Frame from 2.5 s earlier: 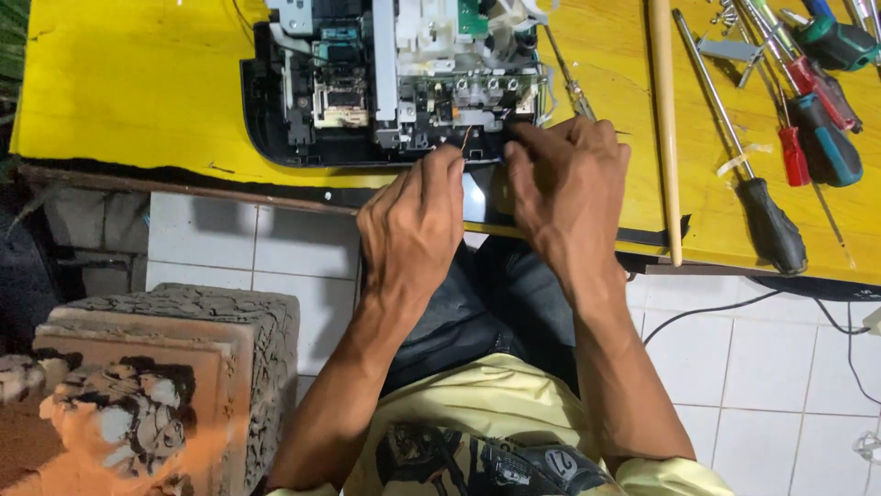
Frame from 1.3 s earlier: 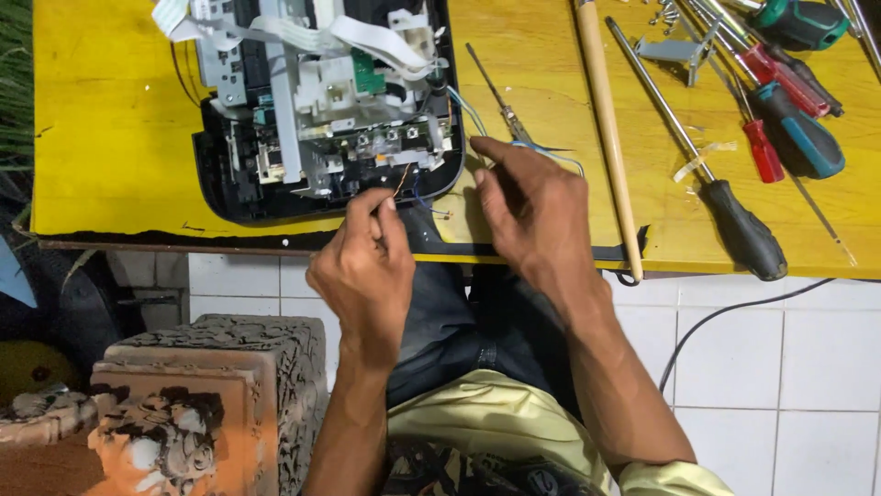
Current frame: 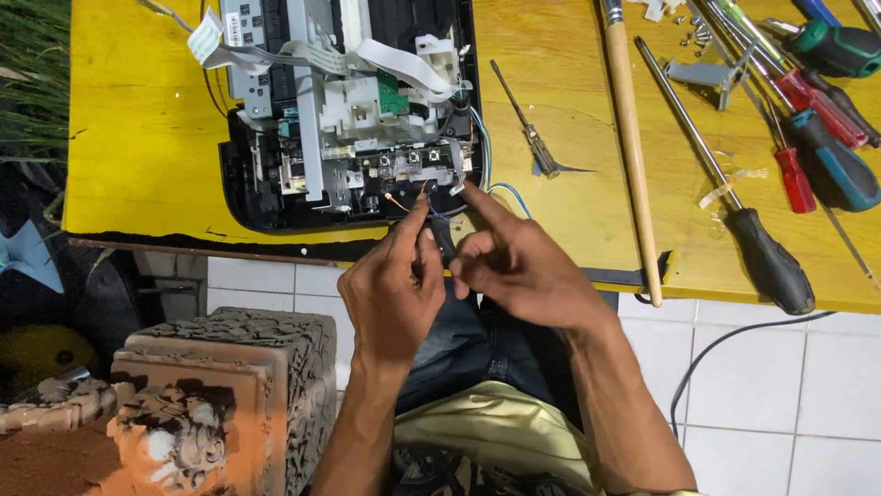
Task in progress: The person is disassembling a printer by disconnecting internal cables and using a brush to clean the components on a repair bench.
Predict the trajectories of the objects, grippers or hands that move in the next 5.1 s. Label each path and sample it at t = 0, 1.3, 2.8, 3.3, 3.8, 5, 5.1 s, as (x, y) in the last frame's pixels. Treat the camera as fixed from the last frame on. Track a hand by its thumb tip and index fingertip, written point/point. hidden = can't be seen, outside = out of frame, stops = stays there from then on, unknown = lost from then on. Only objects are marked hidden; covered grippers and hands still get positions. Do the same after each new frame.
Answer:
blue and white cable: (496, 185) (496, 185) (483, 134) (468, 191) stops
thin orange wire with connector: (398, 204) (398, 204) (398, 204) (398, 204) (398, 204) (411, 199) (416, 202)
left hand: (417, 233)/(426, 200) (433, 227)/(445, 207) (466, 292)/(468, 295) (469, 288)/(471, 286) (458, 293)/(459, 298) (393, 229)/(397, 221) (402, 218)/(399, 218)
right hand: (464, 277)/(453, 190) (496, 210)/(460, 178) (491, 182)/(503, 172) (456, 174)/(464, 180) (451, 200)/(453, 203) (450, 231)/(458, 208) (444, 229)/(445, 222)

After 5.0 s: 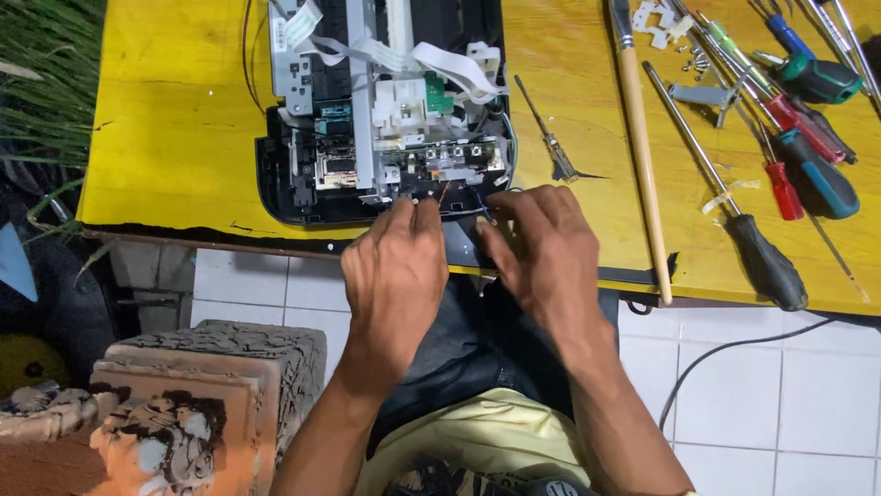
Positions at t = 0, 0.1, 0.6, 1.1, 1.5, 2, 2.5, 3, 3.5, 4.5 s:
long wooden-handled paintbrush: (639, 131) (639, 131) (639, 131) (639, 131) (644, 124) (667, 220) (684, 291) (647, 294) (652, 325) (711, 314)
thin orange wire with connector: (443, 193) (450, 195) (461, 197) hidden hidden hidden hidden hidden hidden hidden
left hand: (426, 220)/(430, 212) (438, 208)/(433, 209) (451, 201)/(444, 217) (434, 200)/(442, 190) (418, 211)/(426, 196) (417, 199)/(419, 190) (433, 197)/(412, 205) (427, 208)/(426, 183) (412, 196)/(422, 192) (406, 181)/(416, 204)
right hand: (480, 223)/(489, 201) (478, 219)/(478, 213) (458, 240)/(448, 231) (616, 255)/(616, 232) (643, 248)/(674, 222) unknown

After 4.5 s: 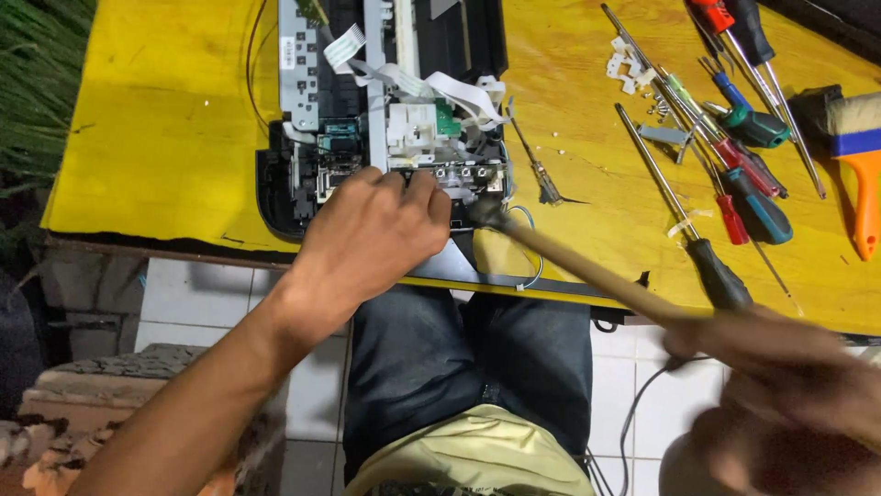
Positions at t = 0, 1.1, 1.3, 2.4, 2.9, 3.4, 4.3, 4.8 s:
long wooden-handled paintbrush: (681, 321) (752, 310) (724, 317) (775, 292) (756, 268) (745, 280) (793, 270) (798, 273)
blue and white cable: (522, 209) (522, 209) (522, 209) (522, 209) (506, 218) (517, 221) (577, 101) (536, 207)
left hand: (408, 195)/(416, 218) (398, 195)/(405, 221) (398, 197)/(404, 220) (541, 147)/(552, 153) (485, 157)/(499, 148) (494, 184)/(510, 182) (497, 116)/(506, 124) (481, 116)/(481, 126)
right hand: (739, 390)/(700, 378) (760, 357)/(709, 280) (796, 383)/(741, 322) outside/(786, 325) outside/(826, 303) outside/(836, 321) (876, 258)/(865, 300) (855, 257)/(835, 301)

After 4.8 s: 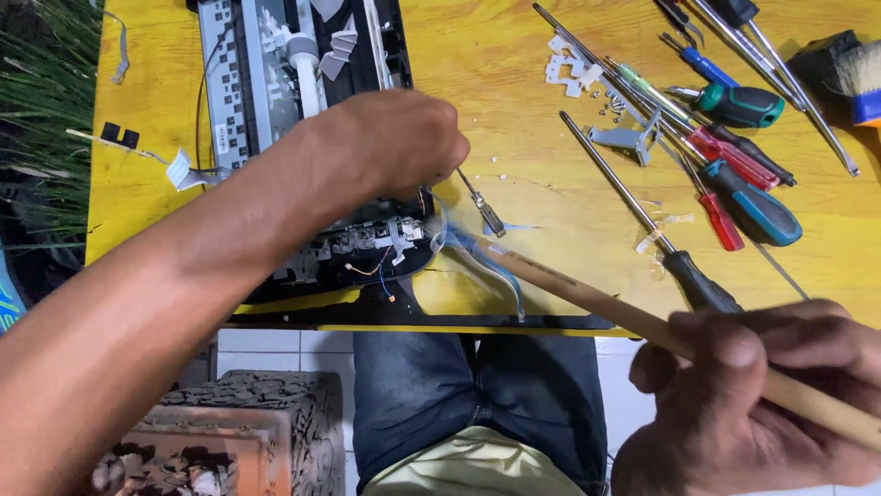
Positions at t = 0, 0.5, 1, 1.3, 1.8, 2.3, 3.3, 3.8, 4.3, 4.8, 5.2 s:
long wooden-handled paintbrush: (661, 332) (684, 350) (686, 339) (693, 340) (711, 366) (717, 349) (638, 249) (613, 233) stops
blue and white cable: (461, 241) (442, 256) (444, 252) (377, 246) (507, 130) (511, 139) (482, 215) (483, 215) (428, 174) stops
left hand: (395, 156)/(400, 165) (405, 169)/(403, 178) (383, 176)/(380, 186) (382, 166)/(396, 179) (437, 139)/(430, 140) (447, 143)/(442, 150) (409, 150)/(430, 172) (398, 162)/(423, 184) (399, 163)/(419, 167) (391, 140)/(425, 165) (398, 154)/(408, 167)
right hand: (736, 307)/(739, 356) (770, 339)/(735, 387) (789, 338)/(749, 388) (811, 351)/(728, 384) (861, 400)/(819, 417) (864, 383)/(846, 405) (696, 242)/(670, 273) (650, 264)/(632, 258) (435, 195)/(434, 161) (436, 183)/(442, 177) (434, 182)/(433, 172)

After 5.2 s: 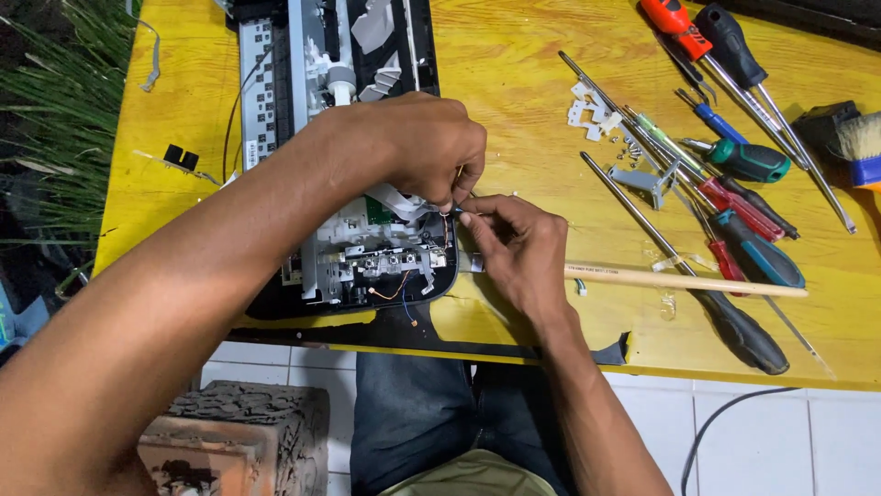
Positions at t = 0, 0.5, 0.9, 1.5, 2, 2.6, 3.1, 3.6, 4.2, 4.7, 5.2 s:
long wooden-handled paintbrush: (629, 277) (629, 277) (629, 277) (629, 277) (629, 277) (629, 277) (629, 277) (629, 277) (629, 277) (713, 298) (766, 298)
blue and white cable: (454, 209) (439, 210) (437, 216) (440, 227) (444, 226) (453, 224) (452, 234) (447, 285) stops
left hand: (428, 189)/(438, 202) (416, 182)/(408, 200) (421, 201)/(417, 205) (425, 215)/(427, 221) (409, 204)/(428, 209) (418, 219)/(447, 214) (410, 220)/(442, 217) (400, 230)/(454, 187) (508, 305)/(534, 269) (652, 290)/(657, 277) (339, 318)/(258, 308)
right hand: (459, 217)/(459, 208) (444, 222)/(442, 208) (442, 225)/(441, 209) (452, 241)/(438, 235) (459, 234)/(450, 233) (467, 231)/(465, 231) (468, 252)/(472, 255) (694, 316)/(728, 289) (719, 351)/(746, 326) (760, 344)/(809, 306) outside/(817, 404)

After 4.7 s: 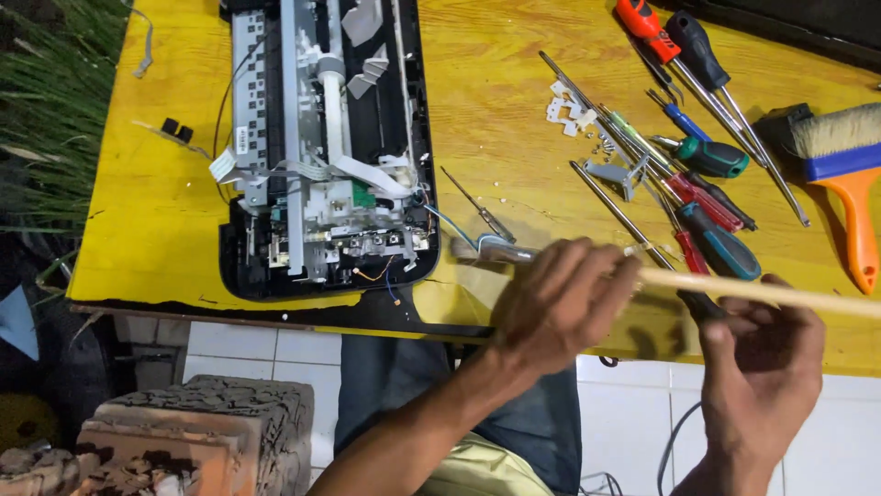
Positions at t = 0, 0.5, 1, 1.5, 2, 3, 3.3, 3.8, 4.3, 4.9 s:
long wooden-handled paintbrush: (681, 280) (734, 285) (597, 341) (550, 310) (566, 286) (580, 242) (556, 323) (629, 299) (650, 287) (607, 269)
left hand: (626, 272)/(630, 258) (332, 292)/(254, 280) (310, 259)/(306, 277) (252, 269)/(241, 284) (255, 265)/(247, 272) (299, 305)/(288, 299) (316, 302)/(315, 281) (329, 309)/(324, 282) (338, 292)/(337, 294) (380, 267)/(333, 283)
right hand: (724, 324)/(768, 289) (854, 360)/(777, 382) (563, 350)/(586, 366) (627, 335)/(615, 335) (602, 335)/(635, 352) (622, 327)/(638, 352) (562, 338)/(565, 362) (665, 295)/(660, 337) (692, 304)/(683, 325) (759, 349)/(682, 281)

